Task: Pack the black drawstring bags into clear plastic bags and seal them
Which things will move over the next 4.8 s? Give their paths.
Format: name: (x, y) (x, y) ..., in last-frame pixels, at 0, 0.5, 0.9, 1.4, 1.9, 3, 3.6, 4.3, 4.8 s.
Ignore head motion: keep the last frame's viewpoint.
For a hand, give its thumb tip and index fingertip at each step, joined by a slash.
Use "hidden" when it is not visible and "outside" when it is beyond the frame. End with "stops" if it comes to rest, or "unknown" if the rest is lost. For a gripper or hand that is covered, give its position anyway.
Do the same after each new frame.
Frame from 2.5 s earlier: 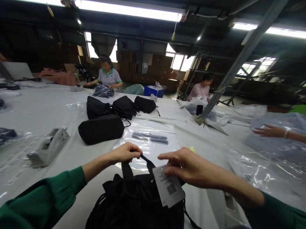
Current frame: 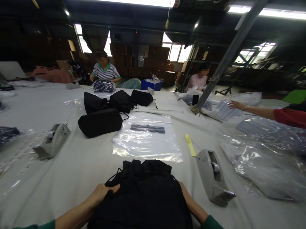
black drawstring bag: (142, 197) (148, 199) (149, 188) (149, 156) stops
clear plastic bag: (147, 136) (147, 136) (147, 136) (147, 136) (147, 136) (149, 133) (148, 133) (148, 134) (153, 132)
left hand: (123, 183)/(120, 186) (140, 166)/(140, 157) (150, 170)/(150, 173) (142, 142)/(141, 134) (135, 132)/(136, 130) (144, 133)/(143, 135) (149, 134)/(147, 137) (124, 131)/(124, 132) (131, 131)/(128, 131)

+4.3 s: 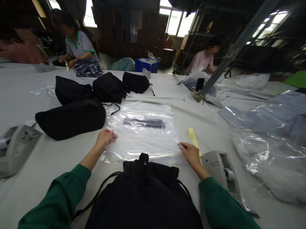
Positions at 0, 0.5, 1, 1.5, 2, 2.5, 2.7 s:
black drawstring bag: (145, 197) (145, 197) (145, 197) (145, 197) (145, 197) (145, 197) (147, 188)
clear plastic bag: (144, 132) (150, 131) (148, 133) (155, 133) (154, 147) (146, 147) (145, 144)
left hand: (113, 130)/(113, 131) (121, 131)/(117, 130) (114, 122)/(115, 125) (126, 151)/(126, 149) (129, 165)/(119, 168) (125, 163)/(123, 167) (127, 153)/(125, 158)

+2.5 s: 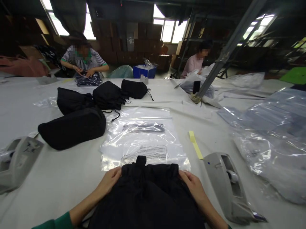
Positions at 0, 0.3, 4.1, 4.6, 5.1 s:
black drawstring bag: (149, 197) (147, 198) (140, 183) (140, 183) (148, 182)
clear plastic bag: (146, 153) (145, 150) (143, 158) (145, 167) (148, 178)
left hand: (126, 170)/(124, 175) (127, 160)/(125, 165) (99, 178)/(97, 181) unknown
right hand: (178, 169)/(176, 175) (173, 168)/(174, 172) (182, 192)/(184, 201) unknown

